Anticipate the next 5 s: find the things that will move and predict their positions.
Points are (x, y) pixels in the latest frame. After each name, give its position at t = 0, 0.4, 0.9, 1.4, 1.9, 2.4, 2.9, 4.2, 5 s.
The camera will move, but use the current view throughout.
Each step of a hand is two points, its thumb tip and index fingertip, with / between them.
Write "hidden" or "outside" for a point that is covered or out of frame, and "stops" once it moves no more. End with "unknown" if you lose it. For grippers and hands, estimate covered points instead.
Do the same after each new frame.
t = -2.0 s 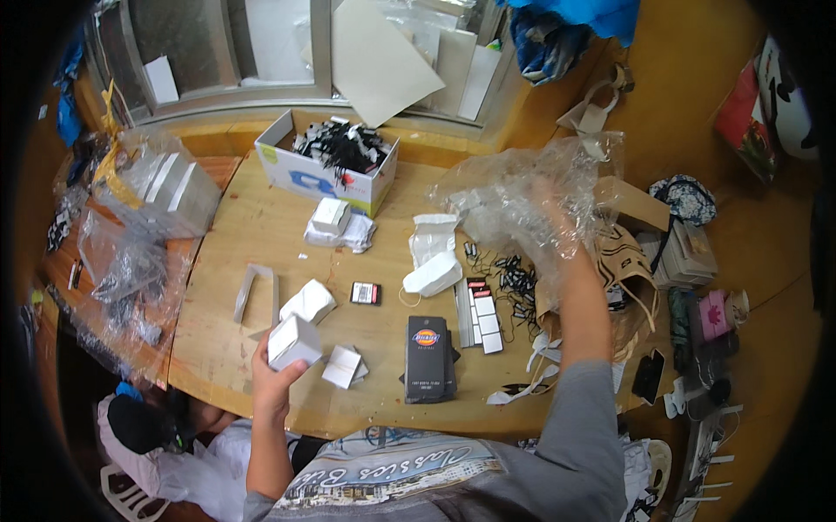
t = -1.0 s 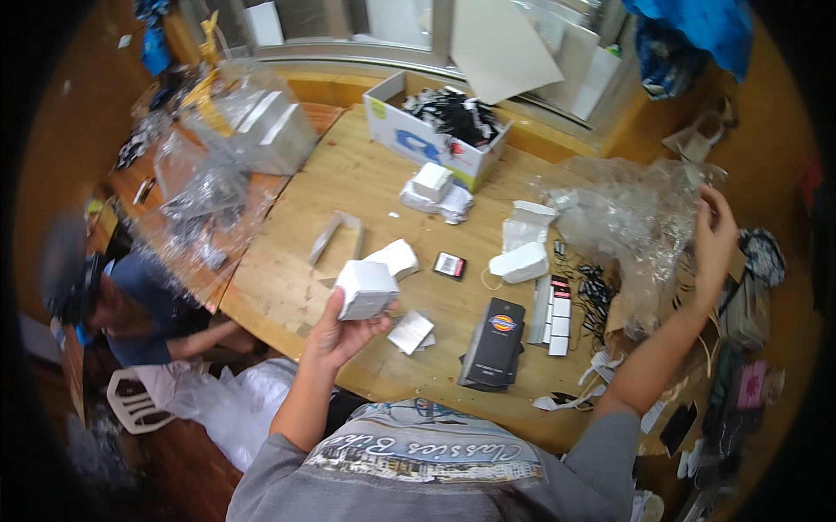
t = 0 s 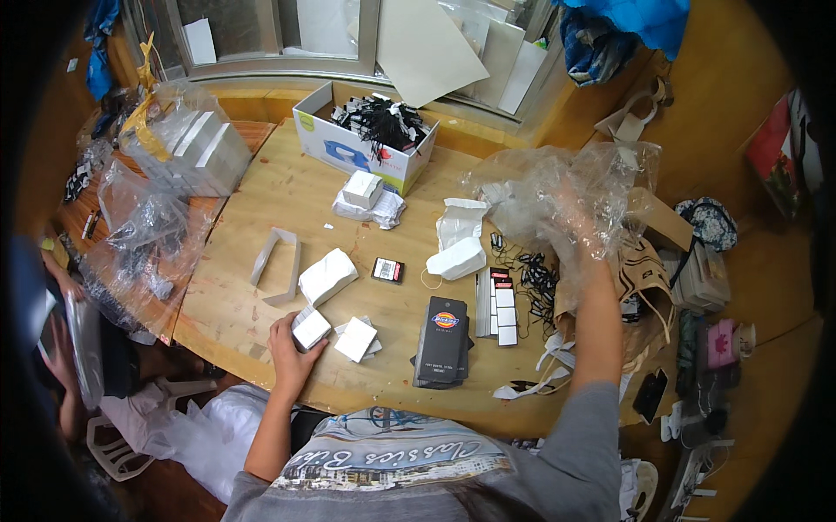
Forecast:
stack of small white tags: (311, 328) (334, 270) (336, 268) (345, 295) (367, 312) (390, 319) (376, 320) (384, 343) (402, 350)
white paper-wrapped bundle: (328, 277) (346, 229) stops
bent cardboard band: (277, 265) (278, 240) stops
torn white paper wrapper: (311, 328) (334, 270) (336, 268) (345, 295) (362, 313) (384, 322) (372, 322) (377, 345) (398, 360)
left hand: (322, 343)/(294, 313) (341, 292)/(323, 252) (344, 288)/(322, 254) (327, 325)/(348, 279) (318, 306)/(390, 306) (360, 328)/(366, 295) (392, 357)/(373, 313) (398, 369)/(400, 335) (410, 382)/(407, 335)
right hand: (545, 199)/(545, 186) (580, 169)/(584, 167) (633, 214)/(633, 203) (395, 336)/(394, 304) (402, 337)/(403, 308) (405, 335)/(418, 289) (396, 346)/(401, 320) (409, 363)/(413, 357) (427, 368)/(423, 369)

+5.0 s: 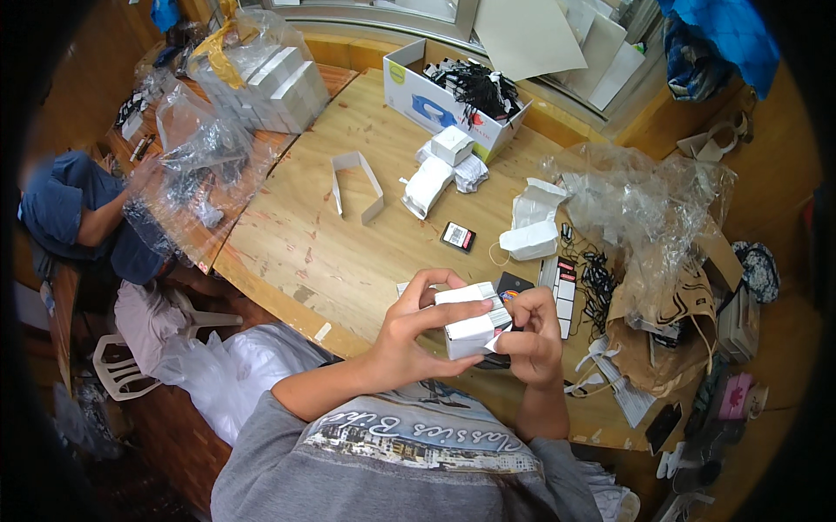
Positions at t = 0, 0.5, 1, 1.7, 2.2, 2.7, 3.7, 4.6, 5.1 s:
stack of small white tags: (473, 320) (460, 302) (460, 303) (446, 286) (438, 298) (445, 315) (460, 284) (478, 305) (478, 316)
torn white paper wrapper: (466, 329) (456, 318) (472, 327) (435, 352) (443, 342) (449, 372) (445, 312) (415, 316) (427, 328)
left hand: (471, 354)/(486, 304) (465, 335)/(476, 293) (465, 337)/(476, 299) (471, 324)/(442, 282) (464, 328)/(434, 300) (449, 339)/(419, 306) (474, 320)/(467, 269) (453, 334)/(464, 266) (452, 350)/(465, 282)
right hand: (491, 344)/(491, 343) (493, 332)/(485, 327) (484, 343)/(489, 333) (446, 362)/(455, 355) (448, 341)/(478, 324) (470, 348)/(478, 343) (467, 329)/(480, 314) (485, 345)/(518, 312) (483, 354)/(513, 331)

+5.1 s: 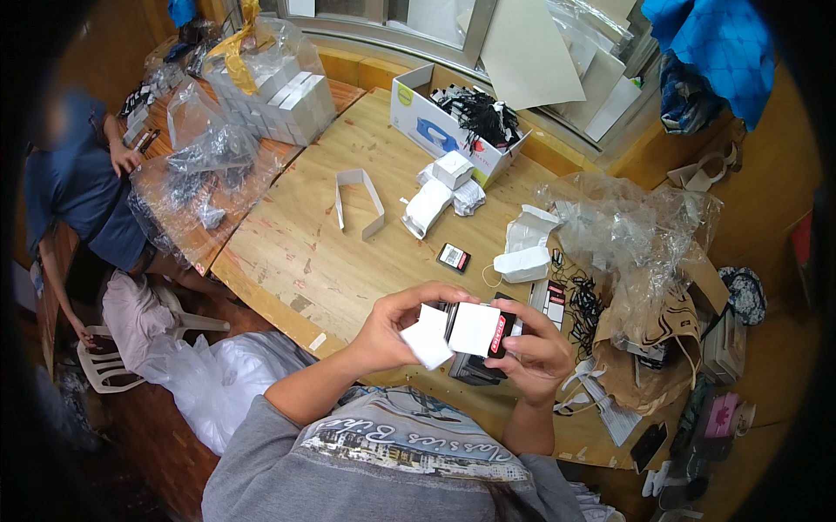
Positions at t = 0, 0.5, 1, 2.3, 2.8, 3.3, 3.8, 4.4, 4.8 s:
stack of small white tags: (475, 330) (477, 336) (474, 337) (460, 320) (455, 315) (447, 314) (442, 312) (443, 311) (439, 302)
torn white paper wrapper: (427, 339) (433, 340) (434, 338) (419, 340) (428, 342) (424, 340) (428, 334) (432, 328) (417, 325)
left hand: (449, 361)/(465, 297) (451, 369)/(468, 304) (454, 372)/(471, 304) (457, 351)/(450, 294) (466, 341)/(450, 291) (469, 338)/(438, 294) (463, 332)/(435, 293) (456, 329)/(441, 293) (454, 325)/(435, 283)
right hand: (479, 366)/(508, 345) (481, 377)/(506, 348) (480, 375)/(502, 346) (493, 334)/(517, 280) (473, 336)/(490, 286) (478, 320)/(479, 306) (466, 316)/(470, 302) (482, 309)/(481, 306) (459, 316)/(468, 306)

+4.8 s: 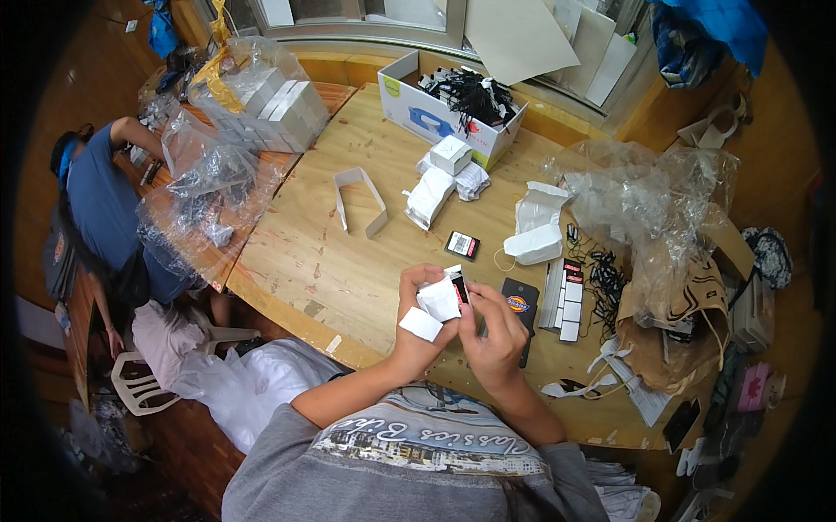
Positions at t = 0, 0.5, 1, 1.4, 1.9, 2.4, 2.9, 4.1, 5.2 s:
stack of small white tags: (443, 295) (448, 293) (443, 297) (448, 323) (416, 295) (440, 290) (464, 294) (506, 304) (645, 361)
crumpled clear plastic bag: (644, 209) (644, 209) (644, 209) (644, 209) (644, 209) (644, 209) (644, 209) (644, 209) (630, 223)
torn white paper wrapper: (423, 321) (441, 301) (435, 302) (444, 331) (405, 297) (436, 299) (463, 302) (504, 313) (639, 360)
left hand: (463, 317)/(437, 276) (438, 309)/(439, 251) (444, 302)/(432, 279) (451, 343)/(452, 309) (396, 282)/(400, 268) (434, 291)/(433, 269) (456, 318)/(460, 276) (499, 314)/(502, 291) (563, 276)/(564, 262)
right hand: (465, 308)/(473, 297) (455, 315)/(478, 292) (432, 330)/(466, 299) (450, 349)/(464, 320) (508, 243)/(505, 231) (442, 327)/(442, 268) (465, 324)/(470, 277) (505, 323)/(514, 298) (648, 383)/(661, 366)

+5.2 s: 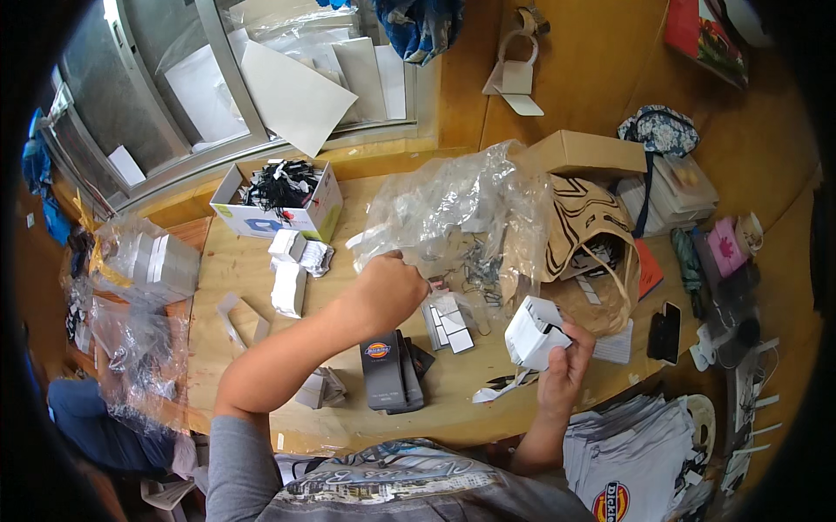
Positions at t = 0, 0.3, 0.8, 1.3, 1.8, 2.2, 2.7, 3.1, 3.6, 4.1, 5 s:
stack of small white tags: (537, 334) (550, 334) (540, 333) (492, 369) (421, 425) (333, 455) (311, 450) (323, 440) (355, 429) (370, 426) (367, 444)
crumpled clear plastic bag: (457, 215) (454, 216) (447, 229) (447, 229) (447, 229) (447, 229) (447, 229) (451, 231) (449, 236) (441, 237) (441, 237)
rubber band: hidden hidden hidden hidden hidden hidden hidden hidden hidden (563, 355) (367, 440)
torn white paper wrapper: (529, 337) (543, 337) (533, 337) (490, 384) (410, 428) (326, 457) (305, 453) (320, 446) (350, 436) (366, 430) (363, 444)
left hand: (407, 305)/(403, 291) (467, 283)/(447, 258) (517, 347)/(526, 299) (484, 395)/(471, 341) (394, 422)/(430, 398) (321, 456)/(348, 424) (300, 461)/(320, 427) (318, 451)/(325, 410) (345, 438)/(360, 403) (368, 431)/(367, 397) (343, 454)/(358, 427)
right hand: (552, 353)/(561, 328) (571, 353)/(578, 322) (557, 341)/(571, 300) (500, 395)/(517, 342) (430, 446)/(435, 393) (345, 468)/(328, 440) (498, 306)/(502, 300) (477, 289)/(489, 288) (500, 285)/(501, 279) (555, 360)/(573, 346) (371, 467)/(355, 420)

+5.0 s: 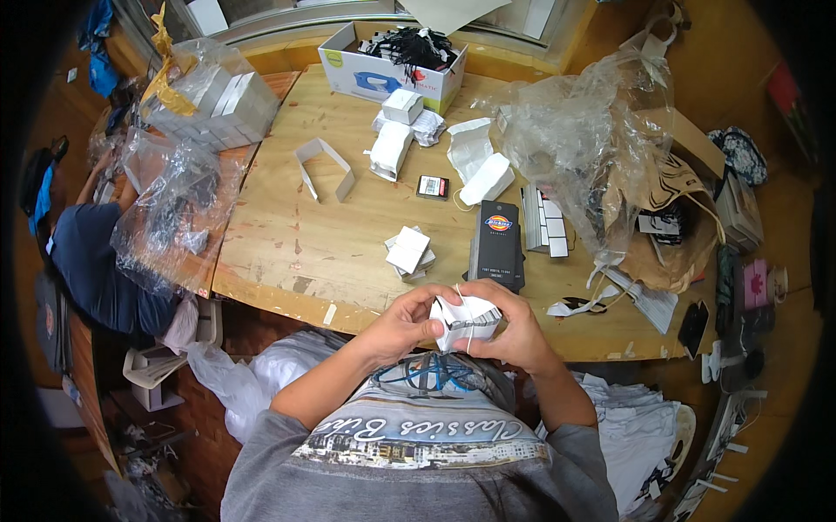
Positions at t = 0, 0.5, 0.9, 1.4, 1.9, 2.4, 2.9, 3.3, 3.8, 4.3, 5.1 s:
stack of small white tags: (465, 321) (466, 312) (459, 316) (440, 290) (455, 301) (472, 353) (476, 349) (470, 331) (455, 317) (452, 311) (445, 308)
rubber band: (465, 317) (462, 315) (472, 337) (466, 325) (470, 352) (554, 351) (519, 355) (502, 344) (497, 349) (491, 344) (634, 300)
torn white paper wrapper: (460, 321) (466, 312) (462, 312) (440, 290) (455, 304) (472, 360) (475, 355) (473, 333) (463, 340) (447, 333) (621, 285)
left hand: (439, 328)/(456, 301) (466, 337)/(466, 306) (467, 342)/(460, 317) (435, 307)/(420, 280) (441, 305)/(441, 281) (469, 372)/(483, 341) (474, 359)/(470, 292) (470, 365)/(468, 309) (444, 339)/(448, 297) (445, 339)/(443, 293) (442, 327)/(441, 285)
right hand: (458, 351)/(459, 291) (457, 334)/(462, 286) (465, 340)/(491, 286) (478, 353)/(486, 329) (499, 370)/(481, 378) (527, 378)/(517, 329) (477, 396)/(470, 316) (465, 351)/(468, 310) (472, 344)/(470, 329) (462, 341)/(466, 334) (624, 297)/(624, 284)

